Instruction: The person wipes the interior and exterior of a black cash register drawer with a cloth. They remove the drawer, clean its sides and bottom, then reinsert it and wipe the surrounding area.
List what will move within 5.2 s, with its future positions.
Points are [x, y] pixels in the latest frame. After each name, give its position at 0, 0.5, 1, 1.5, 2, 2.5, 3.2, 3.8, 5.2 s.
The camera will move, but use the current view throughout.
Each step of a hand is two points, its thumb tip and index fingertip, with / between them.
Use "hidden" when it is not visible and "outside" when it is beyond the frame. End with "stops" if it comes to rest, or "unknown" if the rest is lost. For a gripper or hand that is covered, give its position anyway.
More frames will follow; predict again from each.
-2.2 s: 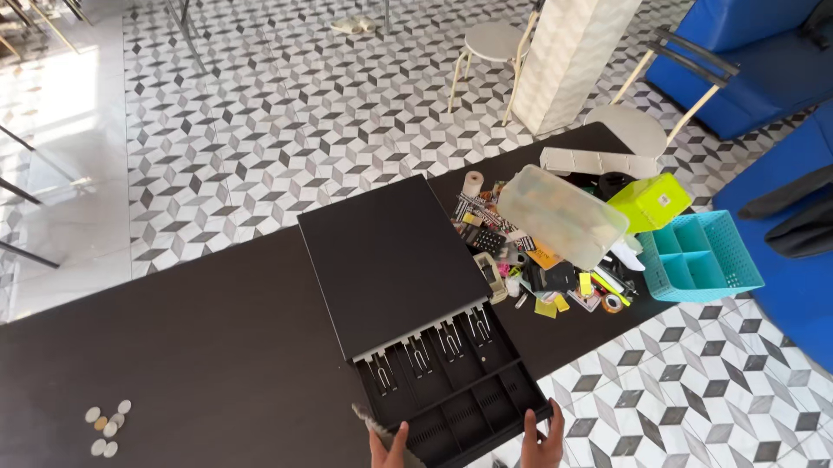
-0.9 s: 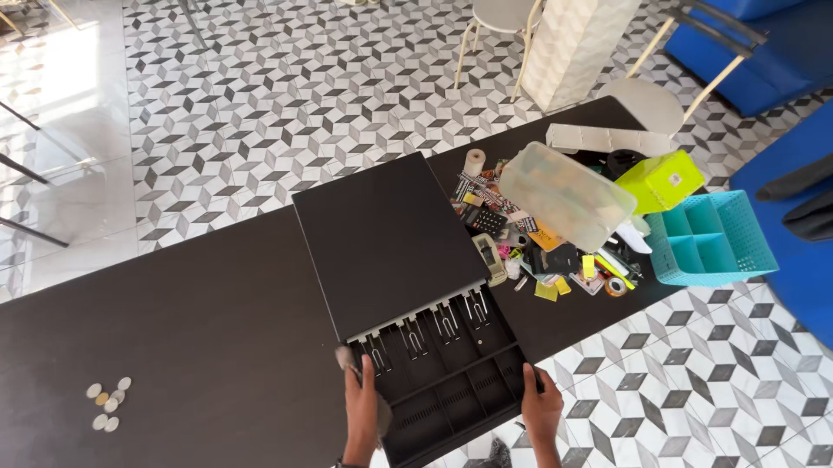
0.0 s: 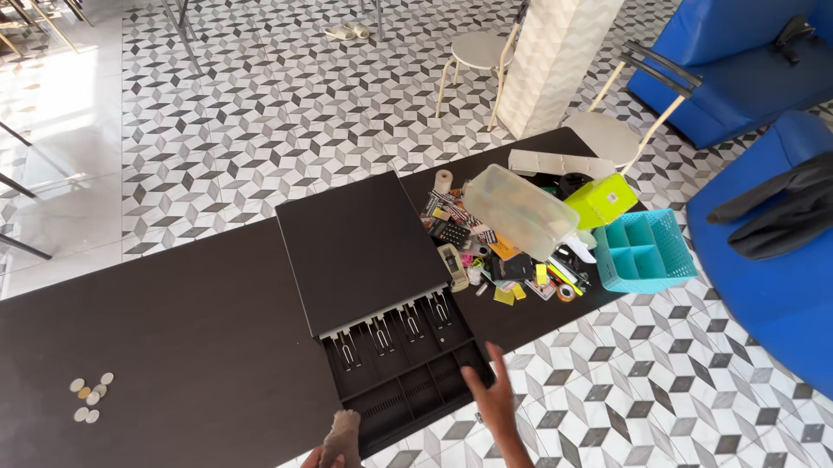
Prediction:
gray cleaning cloth: [342, 439] [464, 417] [501, 356] [497, 360] [485, 348] [488, 342] [472, 314] [464, 316] [464, 309]
left hand: [355, 429]/[352, 415] [422, 410]/[428, 396] [463, 324]/[472, 303] [452, 314]/[476, 293] [452, 309]/[467, 284] [450, 305]/[464, 286] [451, 300]/[461, 293] [450, 299]/[466, 287] [453, 294]/[461, 258]
right hand: [463, 365]/[489, 339] [481, 407]/[482, 393] [494, 354]/[497, 373] [492, 346]/[491, 355] [483, 346]/[480, 353] [476, 341]/[481, 349] [468, 314]/[472, 314] [455, 312]/[473, 306] [464, 314]/[471, 299]

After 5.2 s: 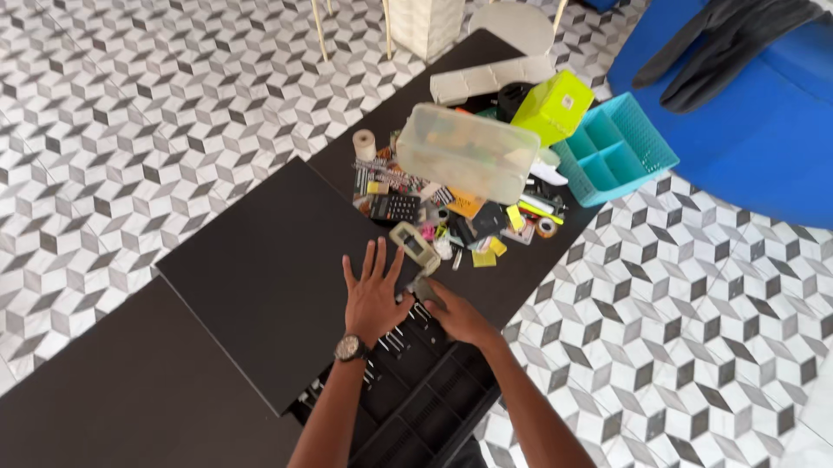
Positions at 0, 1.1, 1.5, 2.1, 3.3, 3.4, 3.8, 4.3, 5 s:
gray cleaning cloth: [428, 294] [453, 326] [447, 323] [441, 292] [430, 291] [429, 301] [450, 318] [488, 336] [506, 348]
right hand: [431, 302]/[432, 278] [445, 305]/[440, 288] [438, 305]/[437, 289] [447, 298]/[443, 287] [432, 301]/[437, 278] [436, 286]/[437, 269] [459, 332]/[458, 304] [484, 331]/[485, 339] [502, 343]/[512, 367]

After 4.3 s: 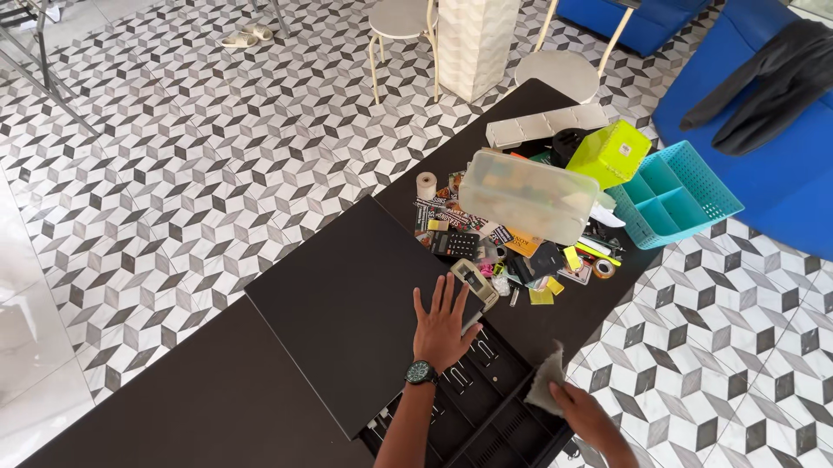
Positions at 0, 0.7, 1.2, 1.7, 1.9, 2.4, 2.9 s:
gray cleaning cloth: [548, 383] [568, 398] [552, 411] [518, 357] [548, 407] [522, 382] [520, 372]
left hand: [480, 321]/[464, 282] [486, 326]/[468, 286] [486, 329]/[473, 289] [484, 319]/[481, 290] [480, 314]/[476, 286] [452, 301]/[424, 278] [450, 301]/[422, 278]
right hand: [545, 379]/[543, 387] [565, 393]/[574, 419] [552, 411]/[546, 397] [531, 368]/[522, 357] [562, 404]/[545, 383] [540, 392]/[523, 369] [531, 380]/[516, 352]

